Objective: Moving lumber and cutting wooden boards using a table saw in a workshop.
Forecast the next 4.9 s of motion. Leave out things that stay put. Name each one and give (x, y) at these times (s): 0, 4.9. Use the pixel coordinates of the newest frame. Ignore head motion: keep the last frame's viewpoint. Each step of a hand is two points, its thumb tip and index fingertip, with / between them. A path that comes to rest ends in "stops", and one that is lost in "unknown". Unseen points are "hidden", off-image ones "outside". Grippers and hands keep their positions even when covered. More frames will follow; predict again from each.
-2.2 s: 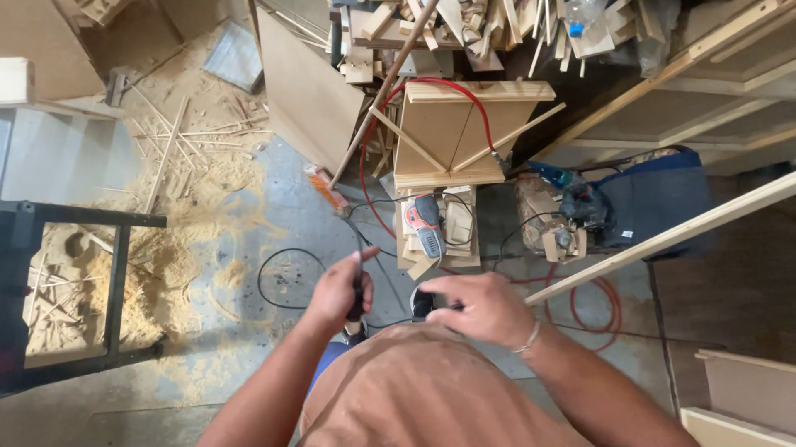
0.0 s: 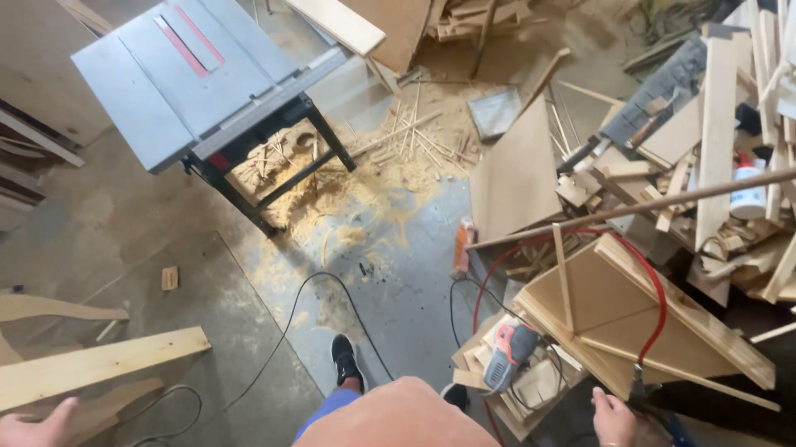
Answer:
right hand: (598, 388)/(592, 402) outside

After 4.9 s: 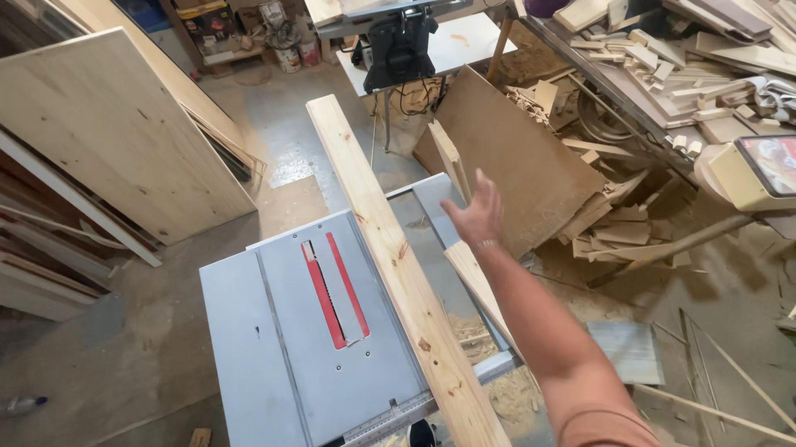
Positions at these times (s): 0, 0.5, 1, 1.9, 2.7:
long pale pine plank: (449, 161) (560, 211) outside outside (335, 334)
right hand: (442, 201)/(480, 168) (603, 204)/(616, 212) outside outside outside

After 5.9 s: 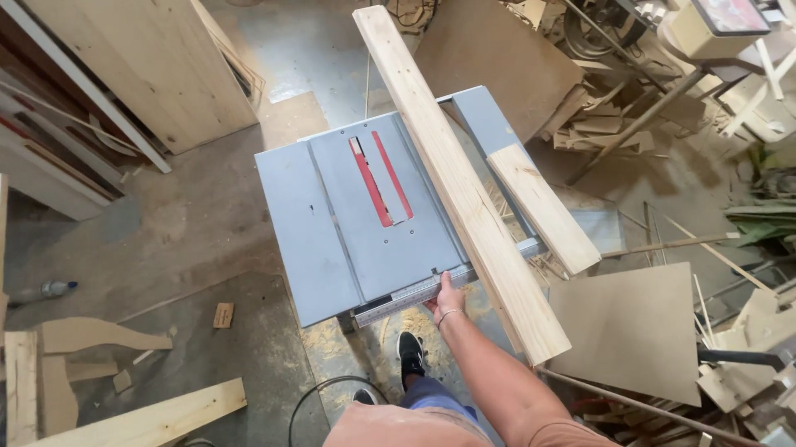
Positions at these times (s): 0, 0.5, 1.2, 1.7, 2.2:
long pale pine plank: (458, 180) (458, 180) (464, 214) (488, 210) (498, 207)
long knotty pine plank: (455, 223) (455, 223) (451, 230) (470, 220) (478, 217)
grey table saw: (392, 209) (394, 243) stops
black extension cord with socket: hidden hidden (407, 347) (459, 317) (506, 290)
right hand: (445, 269)/(442, 283) (445, 313)/(443, 326) (529, 346)/(530, 355) (554, 367)/(554, 375) (560, 341)/(559, 355)

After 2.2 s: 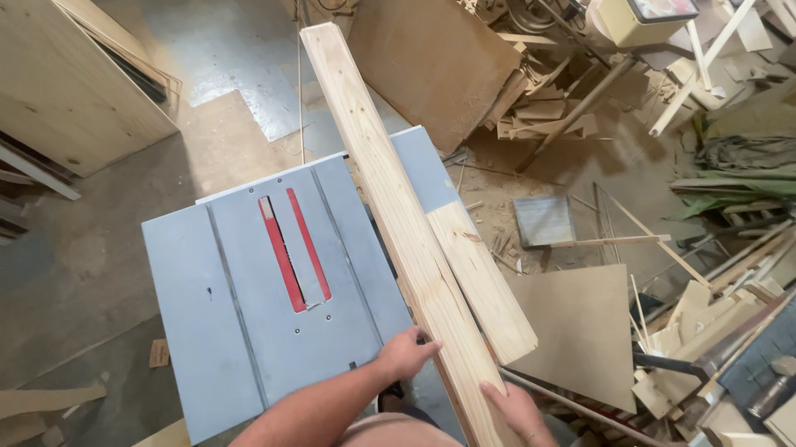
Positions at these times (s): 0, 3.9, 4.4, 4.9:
long pale pine plank: (408, 242) hidden (425, 230) (425, 230)
long knotty pine plank: (389, 253) hidden hidden (416, 230)
black extension cord with socket: (420, 338) hidden hidden (255, 393)
right hand: (482, 383)/(486, 390) outside outside unknown

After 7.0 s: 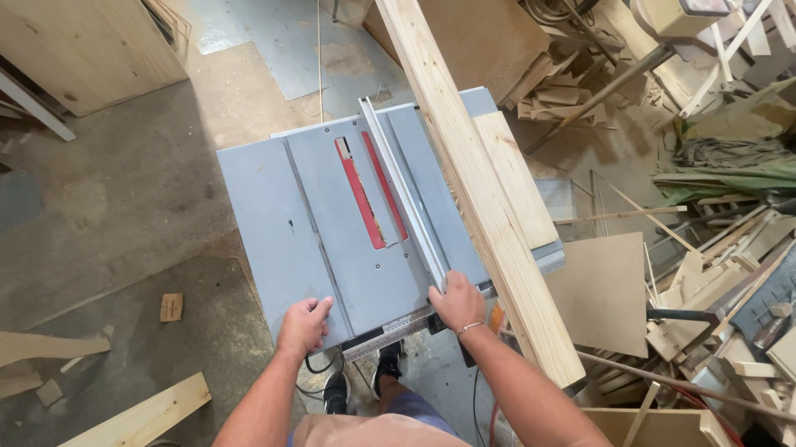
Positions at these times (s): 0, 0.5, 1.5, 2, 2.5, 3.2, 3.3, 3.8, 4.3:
black extension cord with socket: (312, 317) (312, 319) (316, 302) (303, 298) (300, 292) stops
left hand: (330, 302)/(328, 320) (329, 302)/(327, 319) (328, 303)/(316, 283) (318, 300)/(303, 278) stops
right hand: (430, 290)/(446, 287) (425, 296)/(440, 292) (407, 379)/(416, 358) (369, 315)/(374, 307) (382, 318)/(385, 317) (378, 311)/(379, 310) (388, 305)/(391, 302) (365, 303)/(368, 300) (362, 302)/(367, 300)

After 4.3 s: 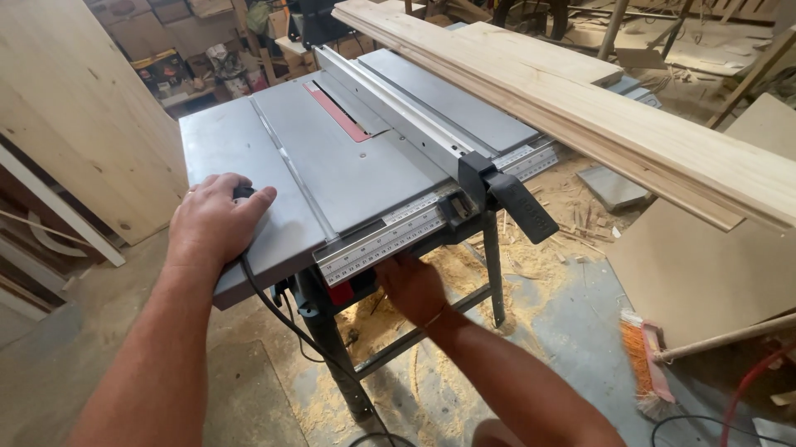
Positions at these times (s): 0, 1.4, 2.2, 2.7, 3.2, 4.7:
black blade height crank: (396, 261) (420, 259) (392, 259) (403, 269) (394, 262) (421, 258)
right hand: (380, 271)/(386, 268) (405, 265)/(405, 260) (387, 271)/(388, 264) (401, 271)/(401, 260) (388, 269)/(387, 261) (419, 258)/(417, 260)

